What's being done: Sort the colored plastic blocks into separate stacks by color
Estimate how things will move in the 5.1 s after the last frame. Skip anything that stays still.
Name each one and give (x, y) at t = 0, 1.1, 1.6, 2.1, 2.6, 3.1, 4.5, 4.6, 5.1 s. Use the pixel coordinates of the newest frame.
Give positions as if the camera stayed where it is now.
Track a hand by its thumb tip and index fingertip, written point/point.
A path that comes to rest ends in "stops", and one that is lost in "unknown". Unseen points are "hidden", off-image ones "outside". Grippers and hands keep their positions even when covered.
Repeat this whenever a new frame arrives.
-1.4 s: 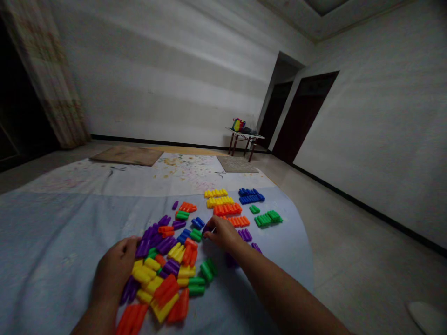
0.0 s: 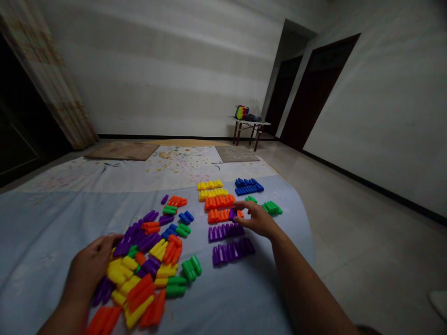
purple plastic block: (233, 214) (238, 224) (248, 224) (245, 224) stops
green plastic block: (192, 268) (192, 268) (192, 268) (192, 268) (192, 268) (194, 259) (245, 199) (242, 202) (248, 201)
right hand: (235, 219)/(232, 206) (241, 228)/(235, 216) (251, 232)/(241, 219) (249, 231)/(240, 218) (201, 271)/(188, 261) (193, 270)/(185, 253) (249, 203)/(240, 193) (247, 205)/(238, 197) (251, 203)/(242, 196)

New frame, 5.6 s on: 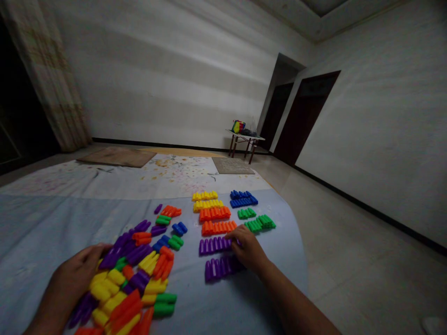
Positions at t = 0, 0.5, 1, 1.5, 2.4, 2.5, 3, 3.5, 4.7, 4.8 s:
green plastic block: (165, 304) (166, 306) (179, 291) (183, 270) (235, 231) (235, 231) (237, 229) (237, 229) (260, 248) (261, 247)
yellow plastic block: (154, 291) (154, 291) (154, 291) (154, 291) (165, 293) (164, 293) (186, 263) (195, 259) stops
left hand: (105, 247)/(113, 249) (107, 247)/(115, 250) (108, 247)/(115, 249) (104, 247)/(111, 248) (174, 288)/(168, 287) (166, 302)/(169, 289) (190, 267)/(184, 266) (198, 261)/(192, 259) (192, 269)/(195, 250) (192, 270)/(195, 252)
right hand: (236, 243)/(226, 242) (168, 330)/(158, 303) (180, 303)/(175, 279) (180, 285)/(178, 265) (235, 238)/(233, 225) (235, 238)/(233, 224) (238, 236)/(235, 223) (238, 236)/(236, 223) (263, 253)/(256, 237) (263, 253)/(257, 239)

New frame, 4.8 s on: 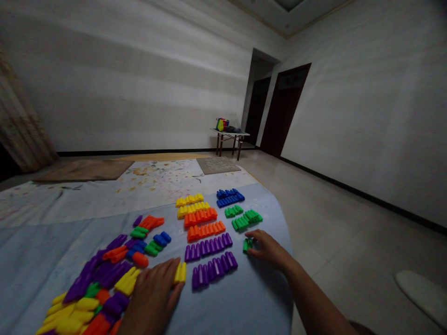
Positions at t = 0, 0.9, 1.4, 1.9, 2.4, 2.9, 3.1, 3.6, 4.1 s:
green plastic block: (249, 245) (246, 217) hidden hidden hidden hidden hidden hidden hidden
yellow plastic block: (180, 273) (178, 275) (170, 233) (178, 196) (192, 196) (194, 197) (193, 197) (189, 200) (189, 200)
left hand: (177, 284)/(181, 264) (177, 287)/(179, 265) (173, 239)/(170, 226) (179, 200)/(177, 192) (193, 199)/(192, 192) (194, 200)/(192, 195) (192, 201)/(191, 194) (188, 193)/(185, 190) (202, 200)/(200, 193)
right hand: (251, 251)/(245, 237) (245, 220)/(235, 215) (236, 239)/(229, 238) (235, 238)/(229, 240) stops

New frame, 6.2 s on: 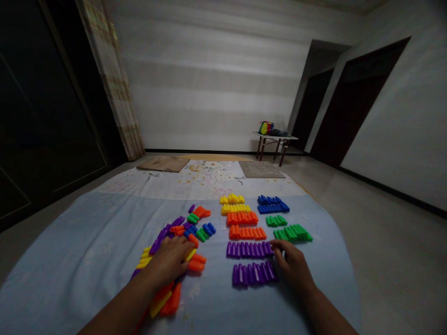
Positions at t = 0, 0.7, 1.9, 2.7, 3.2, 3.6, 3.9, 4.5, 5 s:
yellow plastic block: (190, 255) (194, 236) (229, 199) (224, 199) stops
orange three-prong block: (200, 212) (200, 212) (200, 212) (200, 210) (218, 237) (218, 242) (219, 241) (219, 238) (247, 224)
left hand: (188, 263)/(198, 251) (198, 240)/(199, 233) (236, 199)/(231, 195) (203, 214)/(199, 210) (216, 244)/(220, 233) (210, 259)/(215, 246) (218, 247)/(215, 241) (220, 243)/(217, 231) (245, 231)/(247, 219)
right hand: (276, 248)/(270, 245) (273, 221)/(268, 219) (272, 226)/(266, 223) (266, 233)/(260, 231) (266, 233)/(259, 230) (266, 234)/(259, 231) (267, 232)/(260, 229) (272, 229)/(265, 225) (273, 228)/(266, 224)

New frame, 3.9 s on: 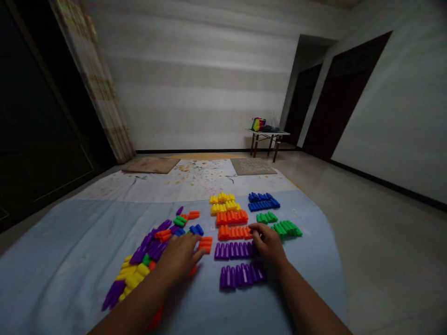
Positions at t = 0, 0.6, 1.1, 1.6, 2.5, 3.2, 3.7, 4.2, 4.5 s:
orange three-prong block: (205, 245) (207, 241) (235, 224) (224, 218) hidden hidden hidden hidden hidden
orange two-prong block: (187, 270) (187, 270) hidden hidden (188, 270) (196, 265) (212, 240) (243, 210) (241, 212)
left hand: (204, 251)/(202, 244) (207, 246)/(205, 233) (233, 232)/(236, 219) (227, 228)/(226, 217) (149, 240)/(151, 236) (153, 244)/(157, 239) stops
right hand: (256, 232)/(249, 229) (260, 228)/(253, 225) (261, 227)/(254, 223) (261, 228)/(254, 224) (188, 287)/(183, 275) (190, 258)/(186, 248) (210, 248)/(206, 230) (244, 214)/(238, 205) (243, 216)/(236, 207)

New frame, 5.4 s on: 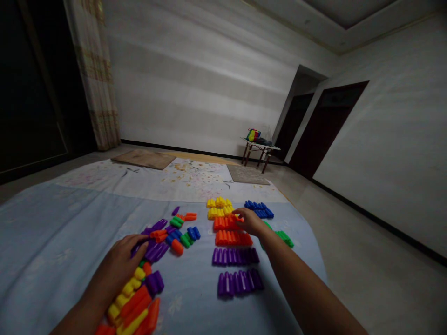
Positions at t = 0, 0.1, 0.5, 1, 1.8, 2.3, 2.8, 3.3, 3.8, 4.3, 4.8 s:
orange two-prong block: (159, 235) (159, 235) (159, 235) (159, 235) (161, 234) (200, 248) (203, 250) (221, 217) (223, 217) stops
left hand: (149, 243)/(150, 239) (149, 243)/(149, 239) (149, 244)/(151, 239) (156, 238)/(158, 233) (167, 237)/(162, 237) (204, 252)/(199, 250) (202, 255)/(206, 243) (222, 224)/(223, 212) (223, 223)/(224, 212) (201, 210)/(199, 206) (182, 252)/(183, 246)
right hand: (239, 222)/(232, 214) (239, 221)/(234, 211) (246, 230)/(242, 224) (254, 239)/(249, 235) (253, 240)/(247, 236) (253, 238)/(247, 235) (254, 238)/(248, 234) (254, 237)/(248, 233) (254, 236)/(248, 232) (256, 238)/(249, 234) (253, 240)/(247, 236)

